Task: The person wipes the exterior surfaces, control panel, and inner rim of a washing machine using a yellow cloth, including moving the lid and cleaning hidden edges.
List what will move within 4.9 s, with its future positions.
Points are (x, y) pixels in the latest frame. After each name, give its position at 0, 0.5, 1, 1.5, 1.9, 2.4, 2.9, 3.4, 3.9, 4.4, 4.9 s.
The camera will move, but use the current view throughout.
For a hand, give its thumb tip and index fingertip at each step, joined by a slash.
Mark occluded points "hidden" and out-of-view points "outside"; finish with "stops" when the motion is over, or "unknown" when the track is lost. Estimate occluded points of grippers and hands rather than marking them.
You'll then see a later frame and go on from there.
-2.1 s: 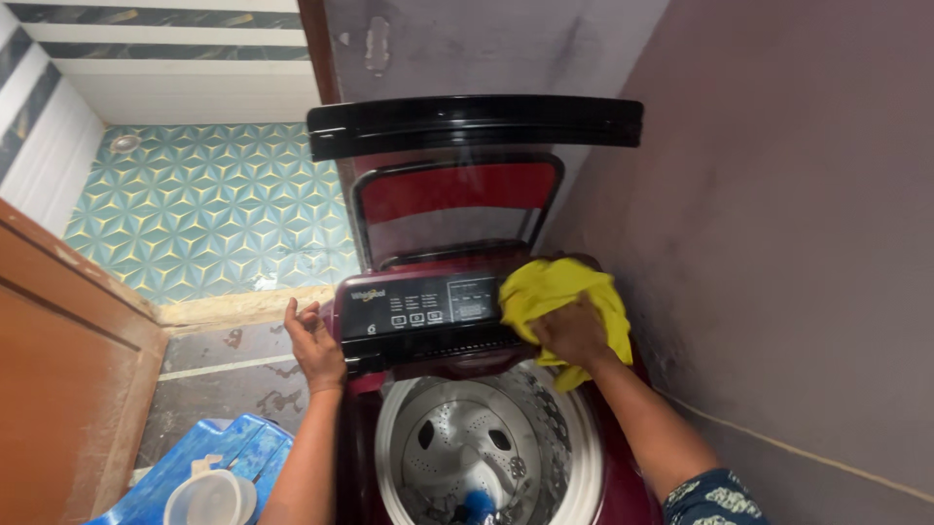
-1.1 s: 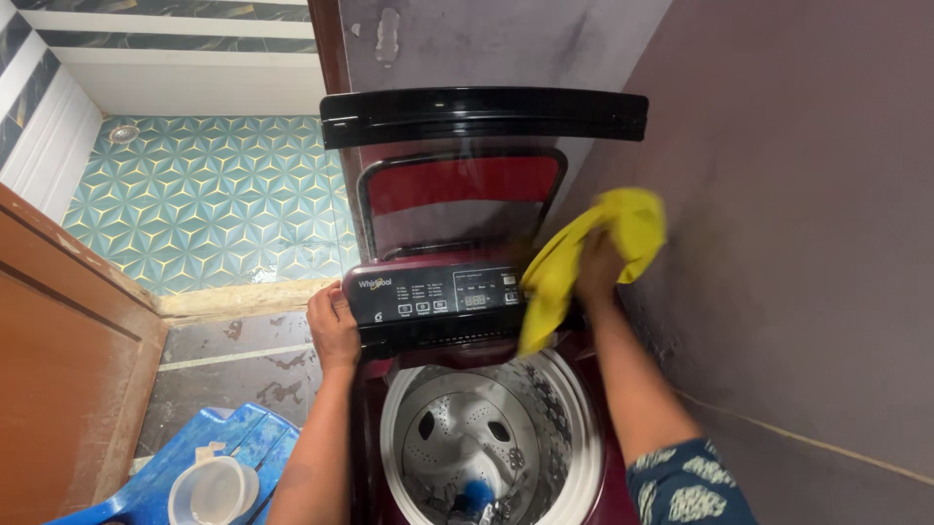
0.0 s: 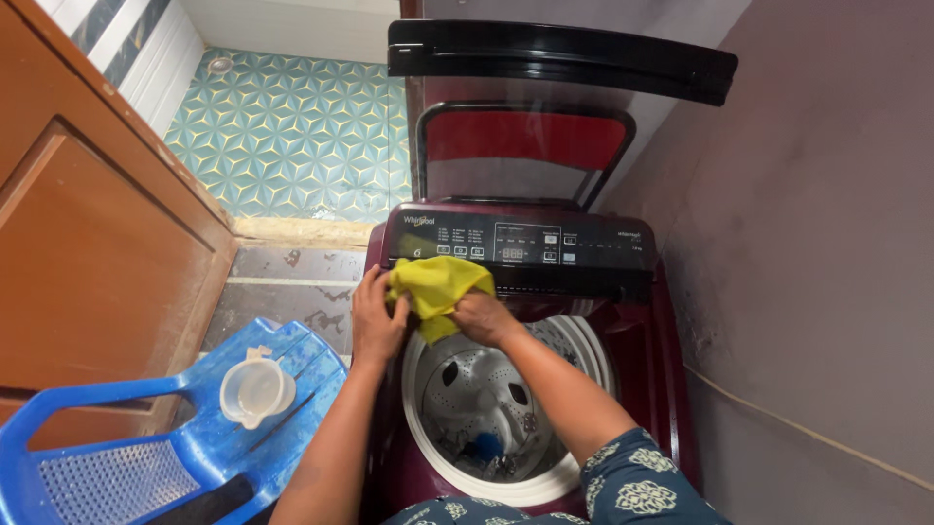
yellow cloth: (436, 289) (590, 317) (501, 414) (361, 308) (371, 269) (319, 500) (358, 497) (510, 520) outside (657, 399) (678, 267)
left hand: (402, 299)/(387, 273) (407, 336)/(385, 292) (401, 332)/(361, 301) (335, 386)/(333, 371) (328, 353)/(331, 336) (381, 360)/(385, 341) (450, 399)/(452, 378) outside/(560, 507) (518, 500)/(512, 470) (501, 496)/(485, 455) (517, 498)/(496, 460)
right hand: (450, 320)/(444, 312) (600, 344)/(587, 329) (499, 370)/(484, 349) (350, 331)/(354, 287) (374, 292)/(383, 272) outside/(331, 494) outside/(377, 511) outside/(561, 510) (695, 488)/(703, 456) (636, 408)/(659, 371) (710, 231)/(683, 230)

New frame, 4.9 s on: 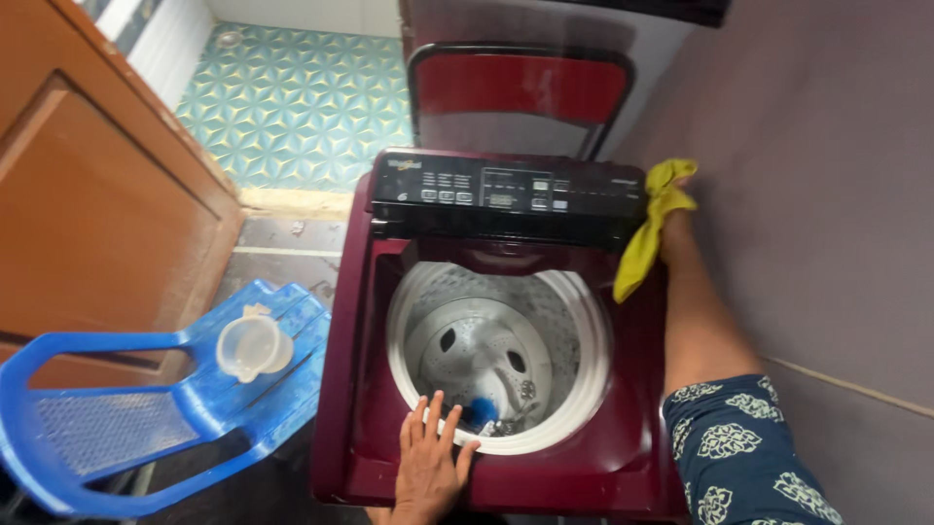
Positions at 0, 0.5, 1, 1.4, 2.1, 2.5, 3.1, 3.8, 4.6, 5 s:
yellow cloth: (652, 222) (617, 255) (602, 456) (415, 435) (589, 367) (380, 450) (352, 388) (342, 411) (580, 294) (582, 264)
left hand: (475, 442)/(456, 406) (459, 427)/(442, 405) (454, 427)/(444, 403) (338, 403)/(322, 385) (319, 383)/(286, 355) (334, 365)/(317, 338) (309, 370)/(310, 347) (264, 345)/(263, 328) (363, 340)/(371, 318) (368, 334)/(373, 316)
right hand: (683, 181)/(659, 184) (633, 253)/(652, 237) (584, 470)/(615, 447) (377, 469)/(394, 400) (558, 398)/(575, 351) (358, 517)/(340, 477) (345, 423)/(312, 386) (316, 429)/(308, 390) (571, 328)/(557, 291) (581, 307)/(564, 270)

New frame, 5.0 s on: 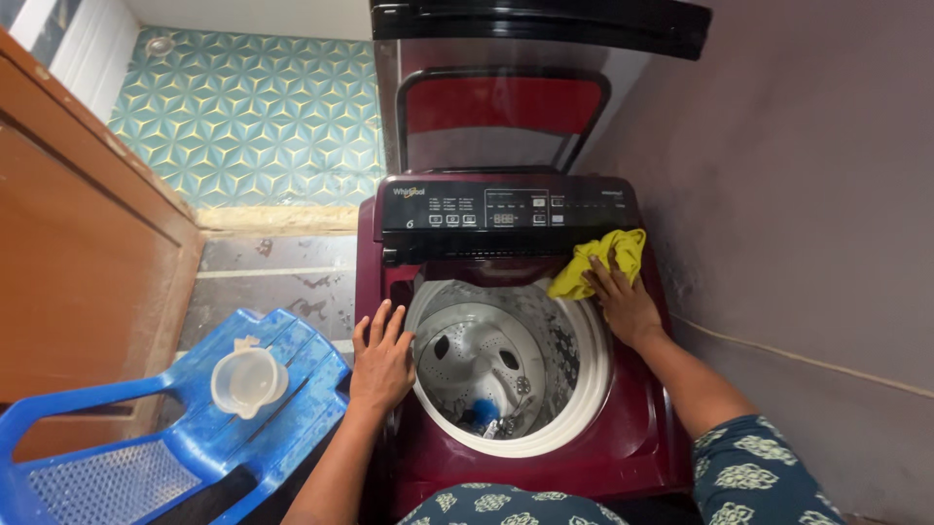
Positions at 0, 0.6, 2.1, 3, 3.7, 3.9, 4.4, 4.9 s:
yellow cloth: (601, 262) (634, 311) (433, 269) (403, 282) (620, 275) (580, 278) (422, 293) (427, 336)
left hand: (407, 355)/(409, 336) (414, 353)/(412, 332) (410, 343)/(391, 294) (405, 349)/(394, 304) (411, 355)/(410, 310) (418, 354)/(414, 311) (397, 342)/(379, 297) (416, 337)/(406, 306)
right hand: (603, 304)/(585, 270) (623, 323)/(623, 307) (457, 288)/(441, 267) (410, 308)/(400, 276) (602, 273)/(645, 264) (564, 263)/(594, 278) (413, 295)/(431, 289) (419, 334)/(428, 309)

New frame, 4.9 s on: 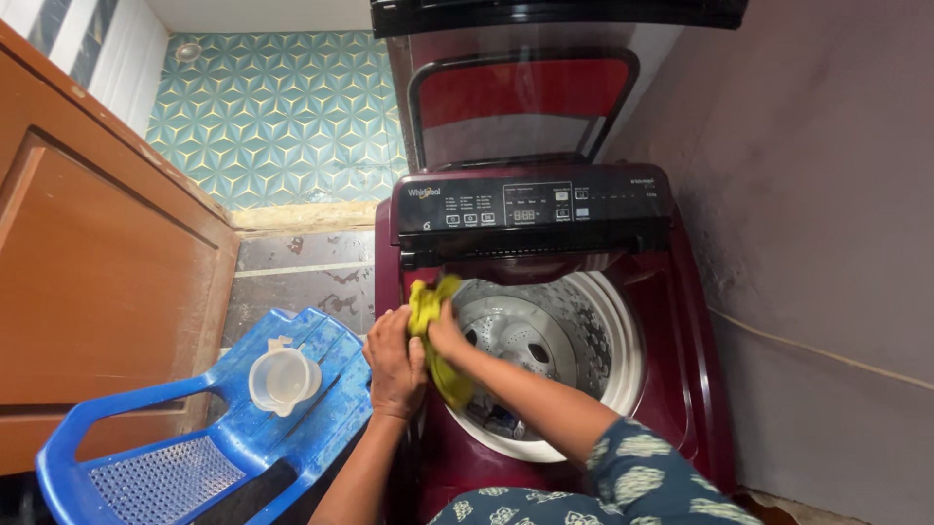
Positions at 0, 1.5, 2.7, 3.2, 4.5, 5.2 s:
yellow cloth: (435, 332) (482, 417) (440, 298) (522, 429) (568, 332) (607, 361)
left hand: (419, 340)/(407, 309) (430, 358)/(435, 308) (435, 357)/(439, 328) (436, 342)/(429, 333) (491, 334)/(495, 321) (548, 349)/(537, 327)
right hand: (427, 331)/(436, 305) (470, 422)/(479, 417) (462, 279)/(446, 280) (529, 431)/(546, 415) (586, 306)/(565, 323) (653, 297)/(596, 306)

